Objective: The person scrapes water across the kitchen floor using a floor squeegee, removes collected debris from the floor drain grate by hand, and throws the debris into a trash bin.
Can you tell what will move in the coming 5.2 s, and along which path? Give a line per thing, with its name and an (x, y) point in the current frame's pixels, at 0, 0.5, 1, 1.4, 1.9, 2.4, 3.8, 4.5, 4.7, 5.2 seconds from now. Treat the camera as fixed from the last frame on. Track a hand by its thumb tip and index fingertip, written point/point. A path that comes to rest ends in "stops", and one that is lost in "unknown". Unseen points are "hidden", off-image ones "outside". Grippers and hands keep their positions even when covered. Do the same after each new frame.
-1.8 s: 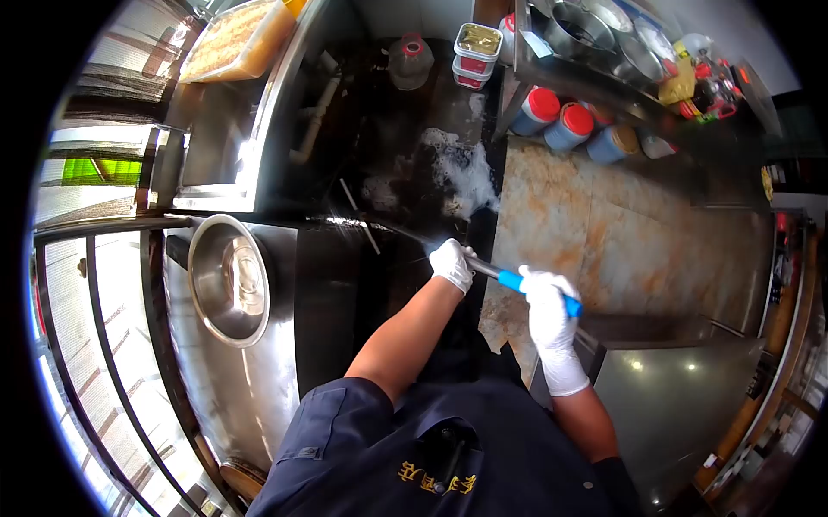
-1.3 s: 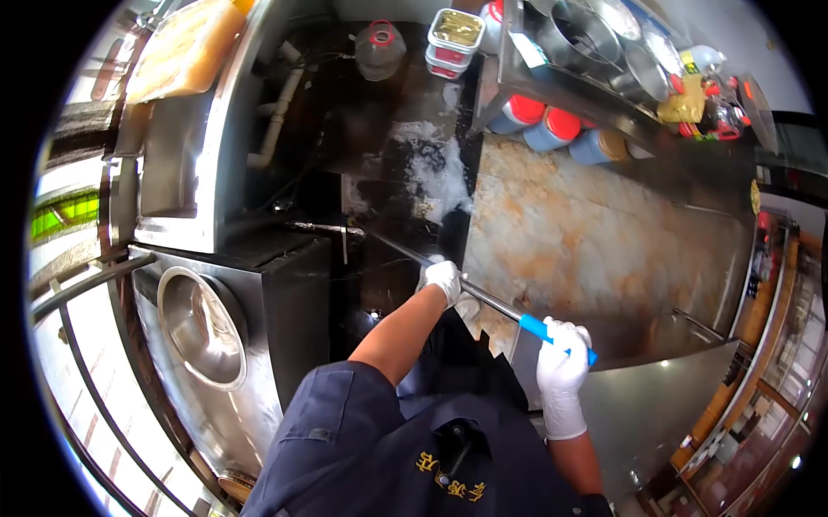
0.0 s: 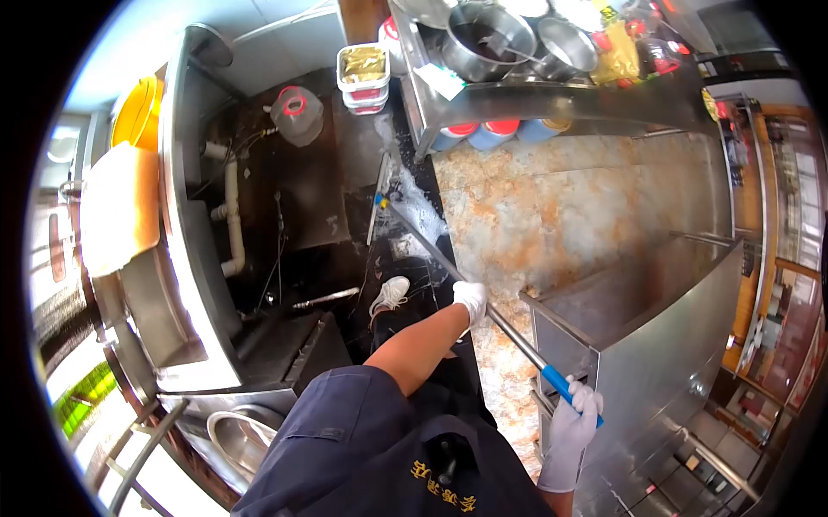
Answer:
floor squeegee with blue grip: (476, 297) (433, 219) (451, 292) (455, 335) (475, 319) (482, 395) (471, 459) (494, 475) (491, 461) (507, 473)
left hand: (476, 284)/(475, 288) (430, 207)/(426, 206) (447, 274)/(452, 278) (451, 312)/(455, 317) (462, 305)/(455, 307) (460, 378)/(461, 372) (472, 414)/(467, 410) (490, 441)/(491, 437) (484, 423)/(482, 415) (501, 435)/(496, 436)
right hand: (589, 393)/(585, 410) (491, 313)/(485, 311) (513, 420)/(510, 418) (517, 463)/(512, 462) (520, 445)/(519, 444) (520, 494)/(516, 494) outside outside outside outside

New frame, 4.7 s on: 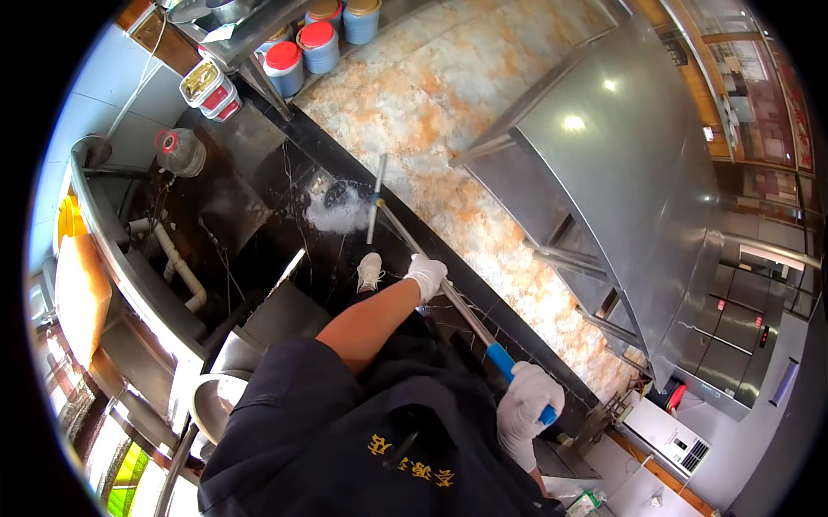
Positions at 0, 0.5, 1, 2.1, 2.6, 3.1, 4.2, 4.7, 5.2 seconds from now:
floor squeegee with blue grip: (442, 284) (453, 275) (408, 261) (347, 151) (307, 42) (326, 47) (328, 144) (341, 221) (343, 230)
left hand: (440, 266)/(436, 262) (446, 254)/(444, 259) (374, 243)/(378, 245) (346, 175)/(349, 176) (310, 73)/(310, 70) (326, 85)/(327, 81) (304, 128)/(305, 134) (320, 193)/(322, 201) (353, 200)/(348, 190)
right hand: (536, 390)/(529, 400) (600, 379)/(589, 382) (507, 262)/(505, 267) (333, 60)/(335, 64) outside outside outside/(373, 4) (440, 79)/(425, 90) (494, 154)/(469, 155)

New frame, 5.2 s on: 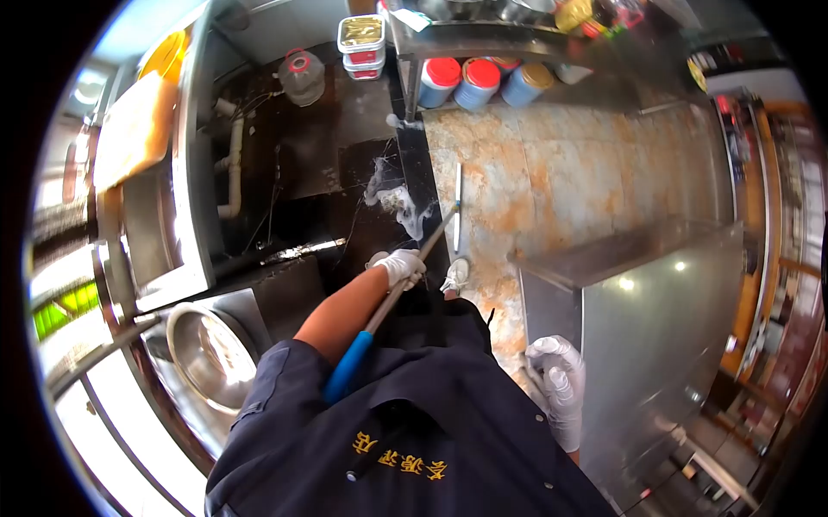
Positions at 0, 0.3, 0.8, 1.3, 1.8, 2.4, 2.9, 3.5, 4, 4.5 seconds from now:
floor squeegee with blue grip: (400, 284) (329, 264) (291, 239) (313, 219) (303, 276) (342, 287) (347, 336) (450, 321) (468, 320) (527, 238)
left hand: (424, 269)/(424, 253) (356, 256)/(363, 237) (311, 227)/(313, 224) (321, 211)/(320, 199) (302, 279)/(310, 260) (360, 271)/(360, 275) (360, 322)/(350, 306) (426, 285)/(433, 289) (445, 289)/(441, 286) (502, 237)/(500, 243)
right hand: (556, 374)/(540, 348) (490, 397)/(482, 363) (464, 407)/(463, 368) (453, 411)/(452, 381) (455, 416)/(455, 382) (510, 439)/(502, 410) (553, 432)/(550, 416) (526, 396)/(521, 392) (567, 379)/(566, 380) (645, 273)/(639, 277)

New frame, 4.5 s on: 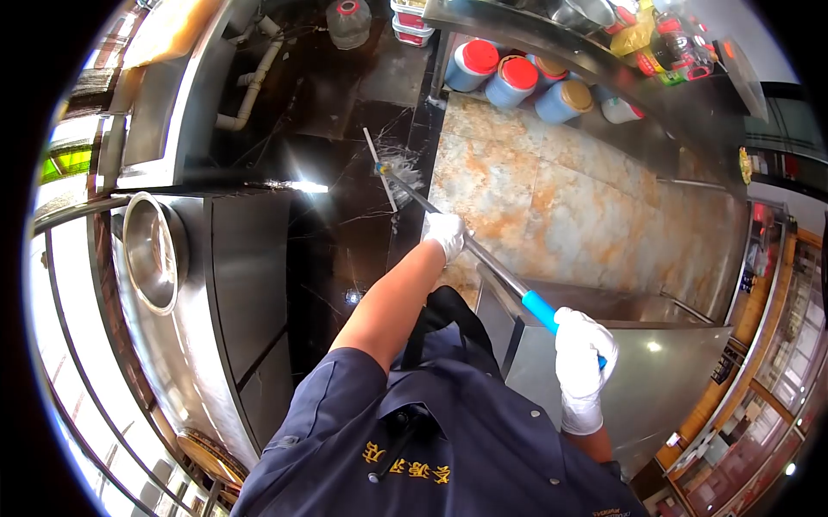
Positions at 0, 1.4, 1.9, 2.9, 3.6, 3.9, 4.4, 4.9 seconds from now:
floor squeegee with blue grip: (468, 243) (491, 243) (291, 222) (327, 199) (305, 355) (323, 366) (334, 360) (329, 360)
left hand: (457, 237)/(453, 243) (502, 234)/(504, 235) (366, 226)/(362, 215) (378, 194)/(381, 195) (353, 327)/(353, 323) (364, 325)/(365, 322) (369, 319)/(371, 315) (366, 315)/(370, 315)
right hand: (577, 339)/(569, 340) (455, 385)/(477, 390) (208, 345)/(221, 366) (276, 317)/(276, 328) (292, 467)/(298, 478) (319, 472)/(323, 478) (334, 468)/(334, 468) (328, 466)/(328, 465)

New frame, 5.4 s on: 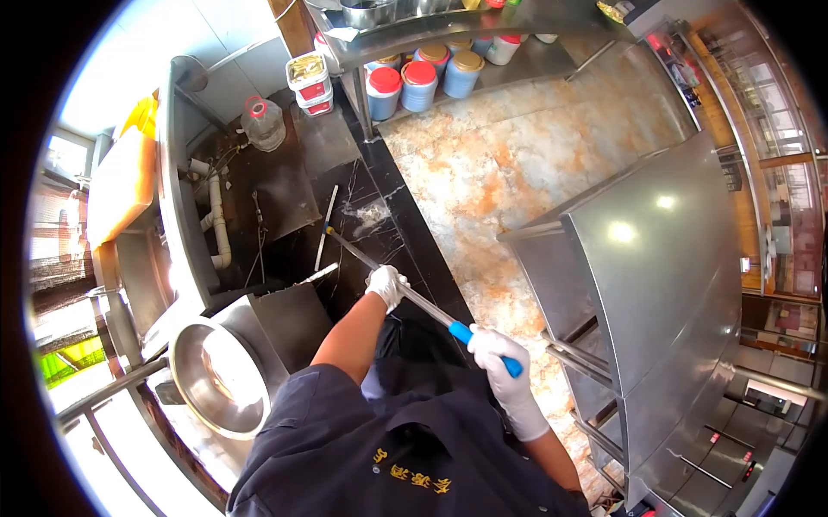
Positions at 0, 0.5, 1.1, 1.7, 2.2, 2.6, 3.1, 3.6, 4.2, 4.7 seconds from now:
floor squeegee with blue grip: (406, 291) (432, 275) (422, 243) (418, 169) (253, 47) (264, 21) (283, 30) stops
left hand: (399, 270)/(398, 272) (428, 262)/(427, 260) (429, 230)/(421, 227) (408, 177)/(415, 156) (266, 24)/(266, 30) (251, 20)/(257, 22) (294, 86)/(299, 89) (360, 196)/(373, 198) (372, 209)/(381, 217) (365, 220)/(375, 222)
right hand: (486, 357)/(487, 363) (513, 321)/(519, 336) (424, 280)/(441, 287) (430, 127)/(455, 115) (350, 44)/(358, 35) (341, 209)/(354, 210) (296, 201)/(302, 207) (349, 231)/(355, 238) (366, 215)/(378, 220) (356, 227)/(357, 224)

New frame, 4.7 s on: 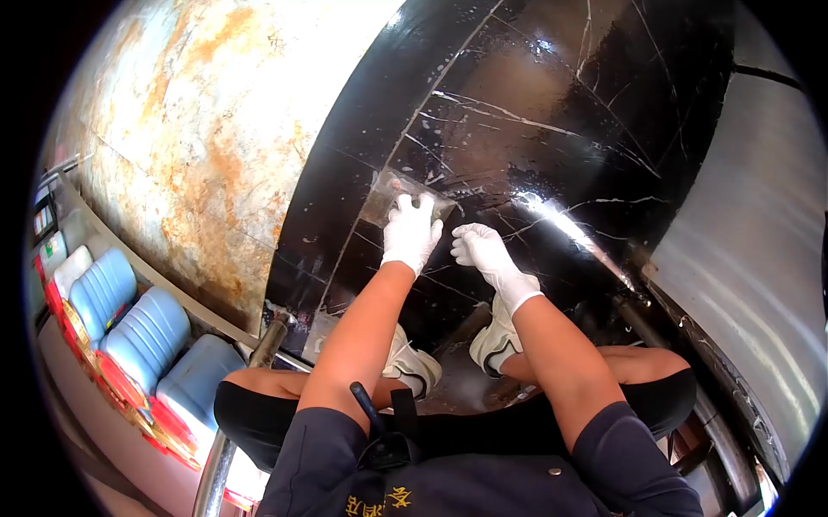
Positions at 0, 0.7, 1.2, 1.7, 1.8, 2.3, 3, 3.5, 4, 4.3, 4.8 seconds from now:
clump of debris scraps: (415, 203) (450, 234) (484, 257) (486, 285) (516, 340) outside hidden hidden hidden hidden hidden
left hand: (435, 223)/(423, 197) (461, 255)/(464, 237) (443, 229)/(445, 217) (459, 273)/(462, 267) (516, 348)/(513, 330) unknown
right hand: (462, 233)/(454, 233) (455, 226)/(442, 233) (475, 240)/(467, 243) (452, 287)/(448, 268) (451, 338)/(450, 303) unknown

